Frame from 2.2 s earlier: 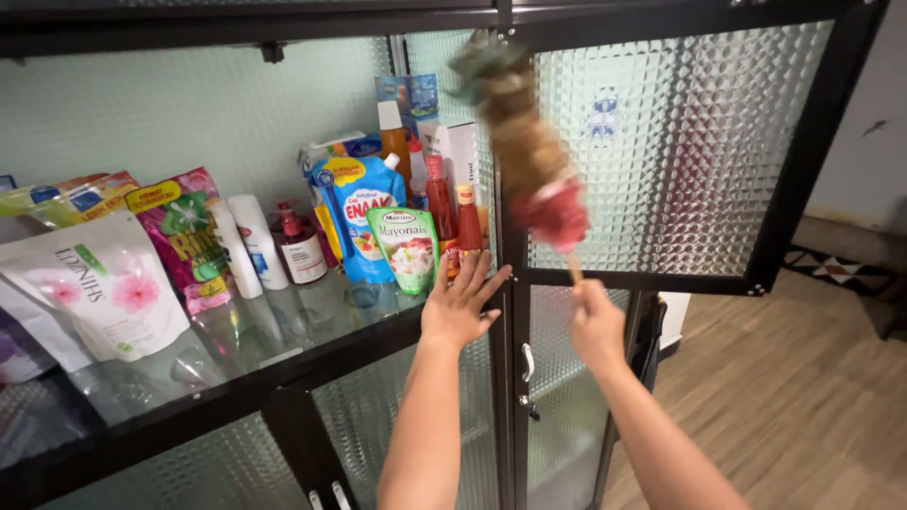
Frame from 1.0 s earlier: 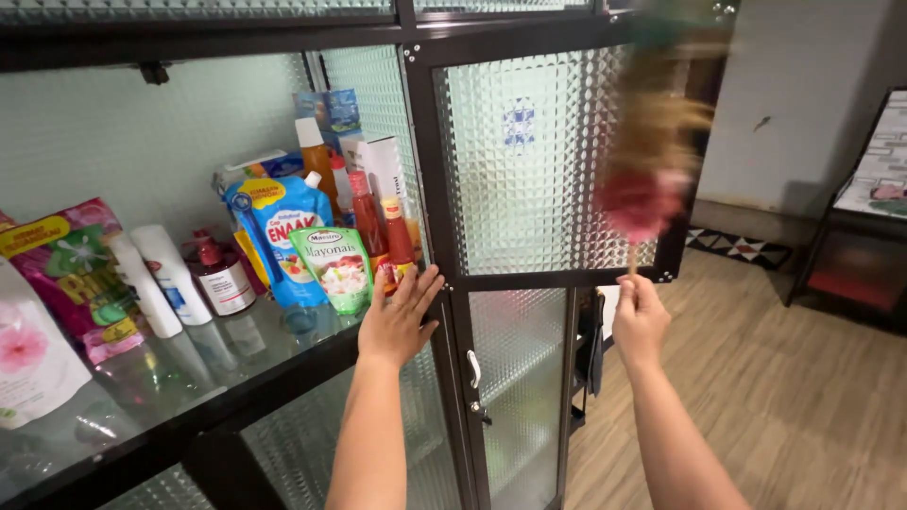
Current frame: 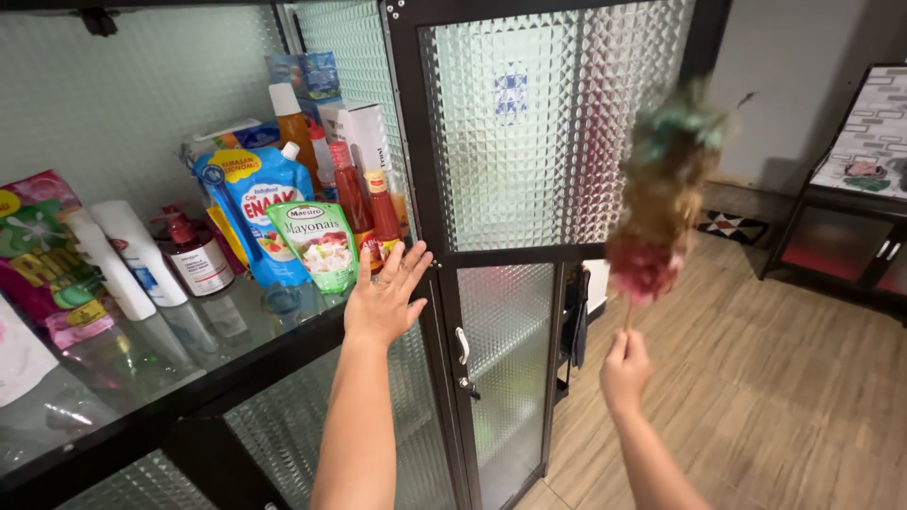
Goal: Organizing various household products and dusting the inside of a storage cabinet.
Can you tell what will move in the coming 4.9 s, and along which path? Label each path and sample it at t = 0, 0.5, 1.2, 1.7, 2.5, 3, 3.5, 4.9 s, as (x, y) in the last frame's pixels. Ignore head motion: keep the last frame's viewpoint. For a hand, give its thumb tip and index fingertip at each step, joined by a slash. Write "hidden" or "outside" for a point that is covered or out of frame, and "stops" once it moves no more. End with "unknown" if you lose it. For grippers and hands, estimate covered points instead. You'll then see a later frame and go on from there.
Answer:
multicolored feather duster: (658, 215) (545, 218) (473, 231) (431, 283) (440, 340) (428, 322) (293, 340) (32, 408)
left hand: (423, 301)/(428, 252) (420, 302)/(423, 253) (419, 302)/(407, 247) (392, 300)/(391, 268) (386, 311)/(376, 272) (358, 347)/(348, 294) (286, 374)/(263, 357) (56, 366)/(43, 367)
right hand: (621, 333)/(615, 333) (569, 319)/(567, 318) (504, 346)/(505, 348) (460, 404)/(465, 409) (459, 463)/(459, 462) (473, 438)/(473, 414) (441, 364)/(445, 344) (148, 293)/(134, 278)

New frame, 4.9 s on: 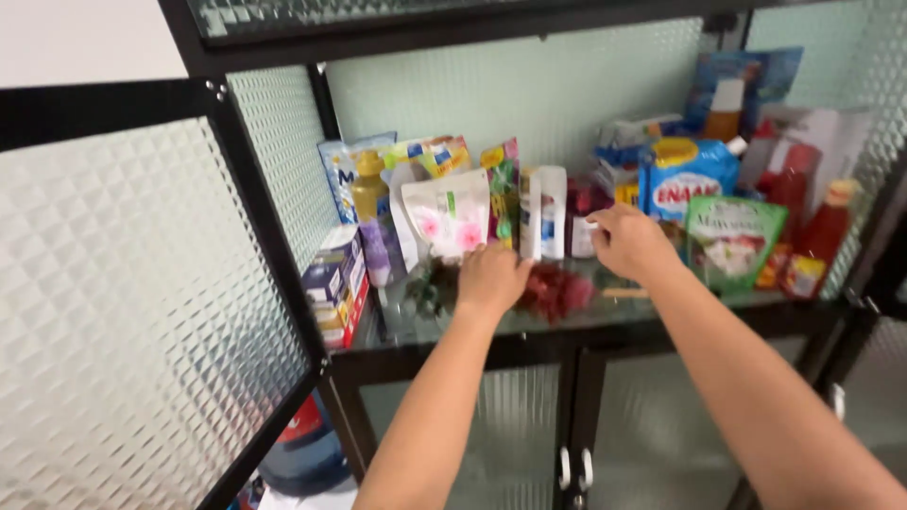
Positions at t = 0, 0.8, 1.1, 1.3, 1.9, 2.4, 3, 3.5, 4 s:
white Pantene bottle with gold cap: (531, 217) (528, 215) (526, 218) (527, 218) (519, 213) (520, 216) (533, 220) (559, 234) (551, 228)
white Lifebuoy bottle: (553, 213) (548, 220) (546, 221) (548, 219) (545, 215) (543, 215) (528, 202) stops
left hand: (530, 269)/(512, 267) (537, 244)/(521, 215) (543, 249)/(519, 225) (551, 248)/(517, 232) (530, 243)/(496, 225) (542, 244)/(507, 234) (548, 251)/(530, 248) (534, 271)/(545, 236) (522, 264)/(528, 261)
right hand: (595, 238)/(588, 224) (545, 195)/(550, 167) (542, 200)/(541, 171) (544, 200)/(543, 171) (544, 198)/(546, 171) (542, 206)/(545, 177) (542, 178)/(545, 162) (546, 211)/(568, 185) (545, 211)/(543, 176)

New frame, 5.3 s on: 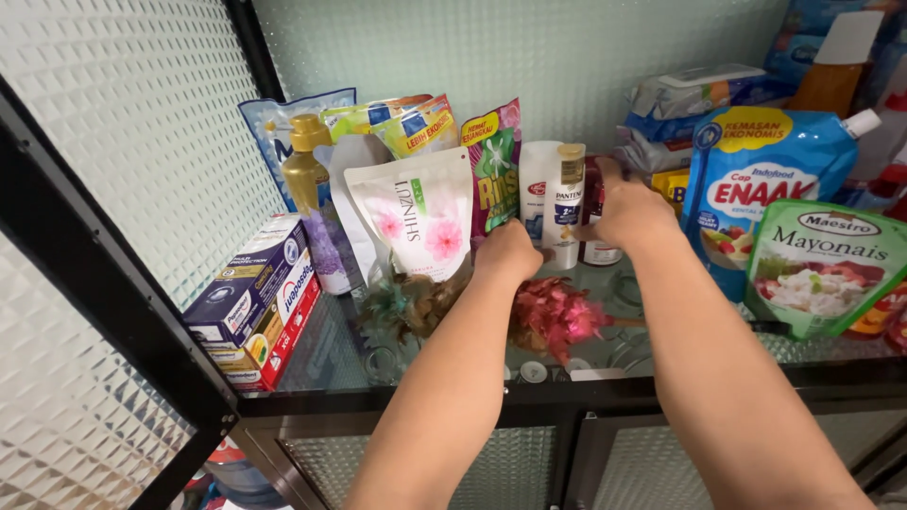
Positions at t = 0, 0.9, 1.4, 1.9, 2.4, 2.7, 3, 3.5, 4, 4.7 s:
right hand: (584, 238)/(606, 157) (595, 197)/(597, 155) (612, 190)/(590, 168) (605, 178)/(595, 159) (616, 173)/(612, 154) (584, 228)/(585, 159) (587, 216)/(604, 155) (531, 223)/(532, 213) (611, 132)/(604, 130) (588, 136)/(580, 131)

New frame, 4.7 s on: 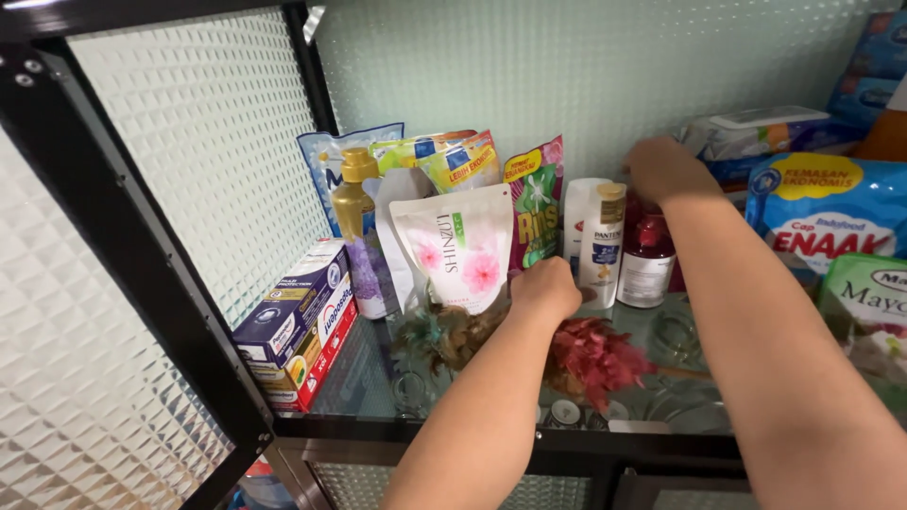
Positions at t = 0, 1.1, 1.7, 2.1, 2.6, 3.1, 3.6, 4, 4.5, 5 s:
white Pantene bottle with gold cap: (602, 246) (627, 245) (596, 244) (603, 239) (599, 258) (615, 257) (618, 259) (625, 254) (627, 258) (636, 263)
white Lifebuoy bottle: (574, 227) (601, 228) (569, 224) (580, 226) (577, 226) (591, 232) stops
left hand: (582, 294)/(562, 283) (631, 292)/(572, 215) (605, 282)/(566, 241) (614, 288)/(570, 258) (607, 310)/(566, 249) (596, 291)/(575, 268) (610, 290)/(577, 252) (611, 307)/(585, 293) (611, 316)/(594, 295) (602, 258)/(589, 267)
right hand: (641, 173)/(633, 168) (586, 208)/(571, 198) (605, 193)/(583, 185) (608, 166)/(602, 150) (588, 233)/(587, 185) (604, 229)/(608, 180) (605, 230)/(619, 177) (608, 252)/(623, 164) (618, 272)/(615, 178) (632, 190)/(644, 185)

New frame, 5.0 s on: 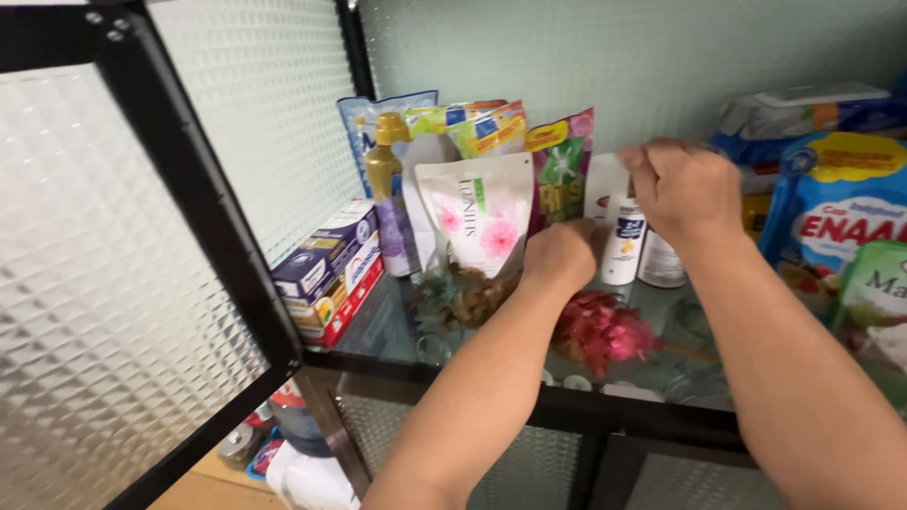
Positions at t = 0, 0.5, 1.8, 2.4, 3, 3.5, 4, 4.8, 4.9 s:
multicolored feather duster: (558, 319) (558, 319) (495, 318) (594, 350) (585, 316) stops
green Maestro mayonnaise pouch: (876, 312) (876, 312) (876, 312) (876, 312) (876, 312) (906, 295) (893, 297) (902, 299) outside
left hand: (604, 229)/(594, 239) (588, 215)/(570, 235) (313, 417)/(347, 363) (497, 308)/(503, 310) (775, 313)/(764, 278) (827, 324)/(819, 254) (822, 322)/(807, 311) (813, 336)/(844, 303) (819, 336)/(850, 307)
right hand: (632, 162)/(646, 158) (657, 355)/(666, 316) (596, 360)/(592, 347) (736, 402)/(735, 391) (744, 350)/(758, 328) (870, 329)/outside (845, 328)/outside (842, 343)/outside (844, 331)/outside

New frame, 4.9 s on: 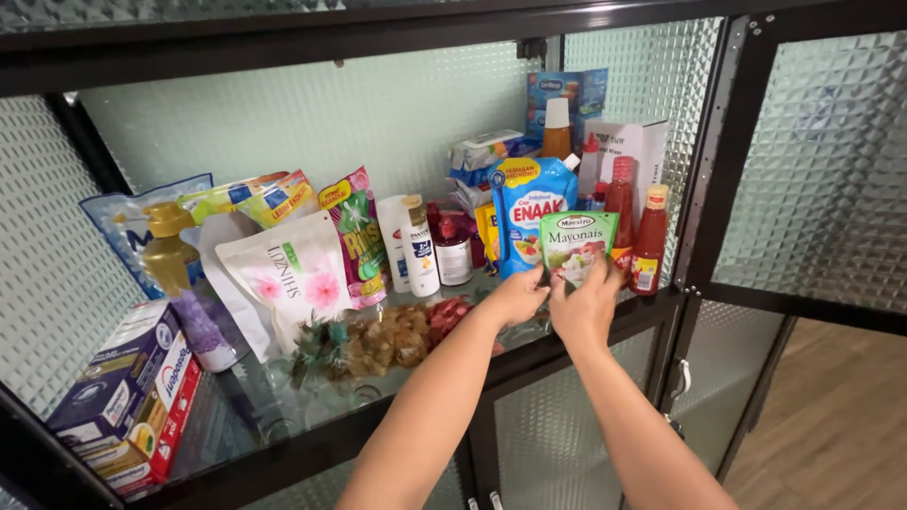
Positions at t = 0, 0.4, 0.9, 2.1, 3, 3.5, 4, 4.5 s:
left hand: (550, 290)/(557, 266) (590, 313)/(591, 292) (592, 326)/(588, 293) (594, 322)/(587, 311) (589, 321)/(581, 318) (582, 324)/(570, 318) (573, 285)/(568, 277) (455, 332)/(439, 338)
right hand: (556, 280)/(601, 248) (612, 279)/(671, 261) (617, 289)/(672, 269) (613, 288)/(678, 263) (674, 174)/(662, 116) (664, 184)/(663, 129) (623, 271)/(629, 270) (575, 326)/(569, 305)

